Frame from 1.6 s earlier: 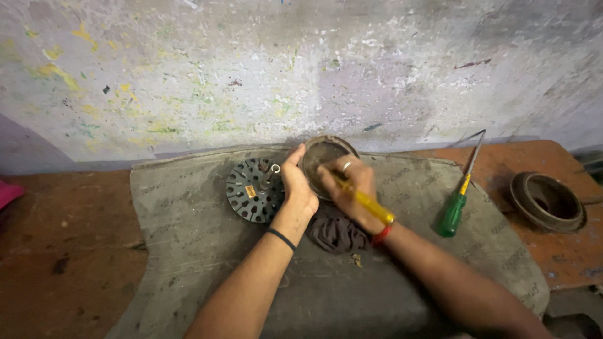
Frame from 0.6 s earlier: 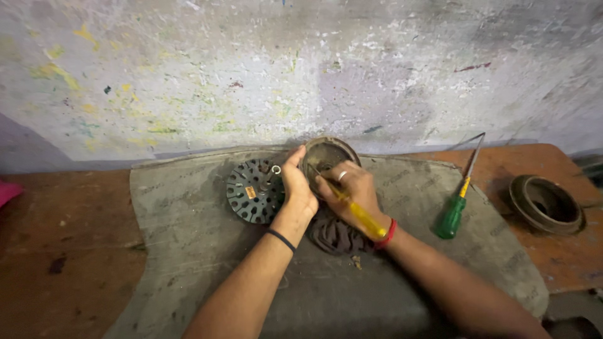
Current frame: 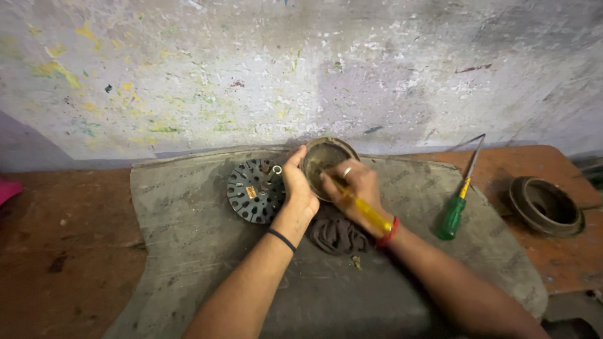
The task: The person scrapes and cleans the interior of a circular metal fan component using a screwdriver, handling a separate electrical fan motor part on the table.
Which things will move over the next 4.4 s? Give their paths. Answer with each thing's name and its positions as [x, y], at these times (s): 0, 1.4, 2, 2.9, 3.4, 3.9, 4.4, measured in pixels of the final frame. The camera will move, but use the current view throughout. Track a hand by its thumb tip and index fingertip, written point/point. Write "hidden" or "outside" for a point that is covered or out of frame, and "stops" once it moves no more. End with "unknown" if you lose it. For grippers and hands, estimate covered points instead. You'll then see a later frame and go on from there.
yellow-handled screwdriver: [362, 205] [372, 186] [370, 190] [380, 177] [387, 165] [383, 176] [360, 203]
right hand: [326, 176]/[331, 172] [332, 168]/[336, 166] [335, 169]/[340, 164] [339, 164]/[342, 165] [344, 161]/[346, 164] [339, 162]/[344, 162] [327, 173]/[332, 171]

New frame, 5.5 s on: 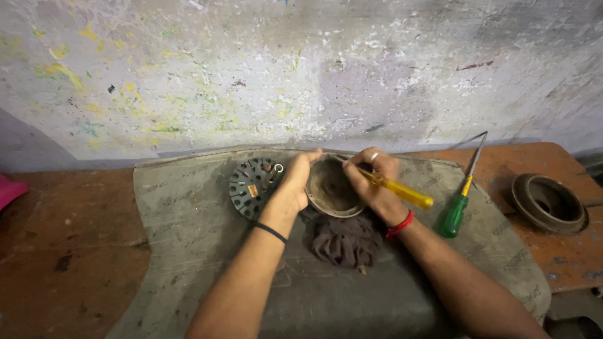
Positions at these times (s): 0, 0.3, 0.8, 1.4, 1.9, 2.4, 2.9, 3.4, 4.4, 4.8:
round metal fan cover: [336, 186] [334, 175] [337, 182] [333, 169] stops
yellow-handled screwdriver: [391, 186] [402, 184] [383, 189] [366, 197] [370, 192] [362, 207] [365, 200] [364, 204] [364, 193] [357, 204]
left hand: [320, 149]/[332, 155] [304, 149]/[320, 151] [321, 145]/[338, 156] [306, 147]/[318, 143] stops
right hand: [348, 162]/[351, 161] [359, 155]/[362, 159] [339, 177]/[344, 177] [330, 178]/[337, 175] [332, 175]/[336, 171] [327, 181]/[332, 177] [329, 173]/[336, 170] [327, 174]/[334, 170] [329, 170]/[336, 168] [327, 173]/[332, 171]

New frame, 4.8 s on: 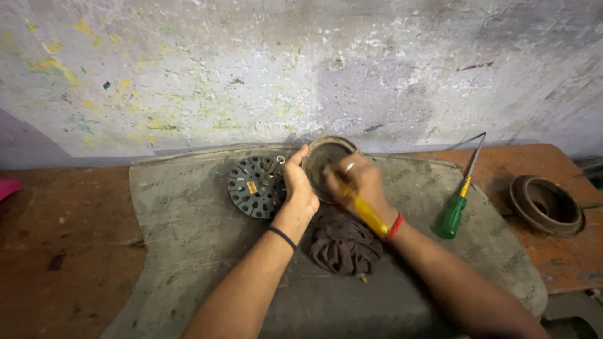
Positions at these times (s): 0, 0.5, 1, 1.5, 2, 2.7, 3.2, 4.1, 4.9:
yellow-handled screwdriver: [359, 204] [363, 198] [359, 211] [371, 187] [364, 205] [370, 200] [374, 207] [384, 198] [382, 194]
right hand: [329, 173]/[334, 170] [329, 170]/[334, 166] [324, 177]/[328, 174] [332, 165]/[337, 163] [326, 173]/[332, 169] [327, 179]/[332, 174] [327, 188]/[332, 183] [330, 192]/[334, 188] [335, 187]/[337, 182]

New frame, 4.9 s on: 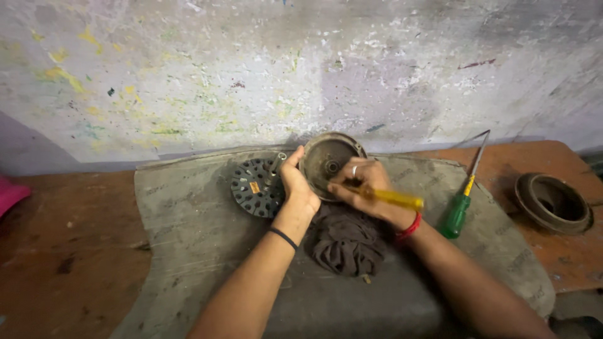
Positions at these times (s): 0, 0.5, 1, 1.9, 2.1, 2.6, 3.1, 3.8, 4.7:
round metal fan cover: [334, 166] [335, 167] [334, 169] [338, 171] [337, 172] [337, 172] [337, 174] [338, 188] [333, 167]
yellow-handled screwdriver: [382, 195] [383, 191] [376, 193] [375, 191] [385, 177] [370, 201] [374, 193] [410, 179] [371, 194]
left hand: [301, 148]/[318, 146] [302, 147]/[319, 145] [302, 148]/[319, 145] [309, 149]/[323, 146] [309, 150]/[324, 148] [310, 149]/[322, 146] [309, 154]/[317, 143] [329, 148]/[337, 159] [302, 152]/[304, 146]
right hand: [335, 189]/[337, 183] [333, 185]/[339, 182] [335, 175]/[341, 172] [336, 177]/[342, 175] [346, 162]/[351, 161] [334, 178]/[342, 174] [342, 169]/[348, 168] [356, 162]/[356, 167] [334, 166]/[343, 164]

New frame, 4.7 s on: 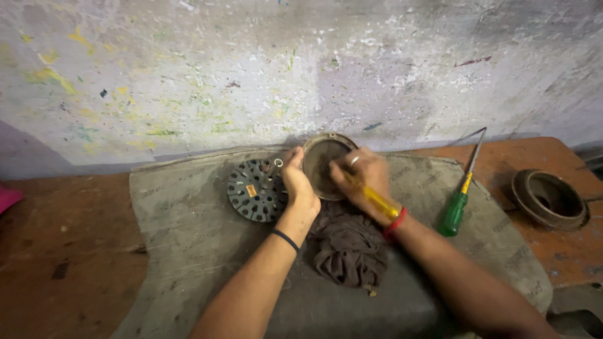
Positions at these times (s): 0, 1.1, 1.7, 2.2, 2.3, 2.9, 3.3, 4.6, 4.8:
yellow-handled screwdriver: [368, 193] [370, 186] [361, 202] [365, 199] [353, 218] [365, 196] [362, 210] [365, 201] [366, 198]
right hand: [331, 166]/[340, 163] [331, 164]/[337, 162] [328, 172]/[335, 170] [328, 169]/[336, 167] [321, 186]/[325, 182] [325, 172]/[332, 169] [324, 176]/[328, 172] [324, 174]/[329, 172] [324, 170]/[330, 167]

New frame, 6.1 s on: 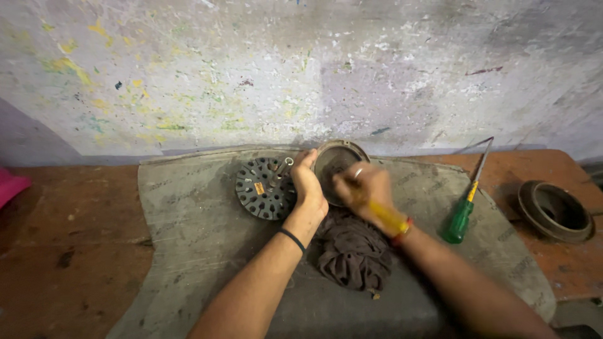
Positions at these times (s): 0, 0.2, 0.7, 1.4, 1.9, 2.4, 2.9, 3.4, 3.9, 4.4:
round metal fan cover: [341, 172] [341, 172] [341, 172] [356, 158] [387, 147] [387, 143] [367, 154] [367, 159] [364, 156] [358, 154]
yellow-handled screwdriver: [377, 208] [385, 188] [400, 192] [397, 132] [410, 135] [410, 135] [383, 179] [386, 196] [383, 191] [387, 175]
dark brown cloth rag: [353, 253] [353, 253] [353, 253] [353, 253] [353, 253] [357, 241] [356, 281] stops
left hand: [312, 151]/[317, 147] [314, 152]/[317, 148] [316, 150]/[321, 149] [310, 146]/[325, 138] [326, 148]/[332, 141] [346, 169]/[351, 164] [367, 248]/[375, 246] [365, 250]/[376, 248] [367, 252]/[379, 250] [370, 247]/[378, 246]
right hand: [336, 179]/[343, 176] [344, 167]/[350, 165] [358, 156]/[362, 157] [379, 137]/[386, 158] [408, 136]/[412, 139] [412, 137]/[414, 135] [385, 154]/[388, 143] [385, 162]/[385, 148] [379, 162]/[381, 147] [387, 148]/[389, 145]

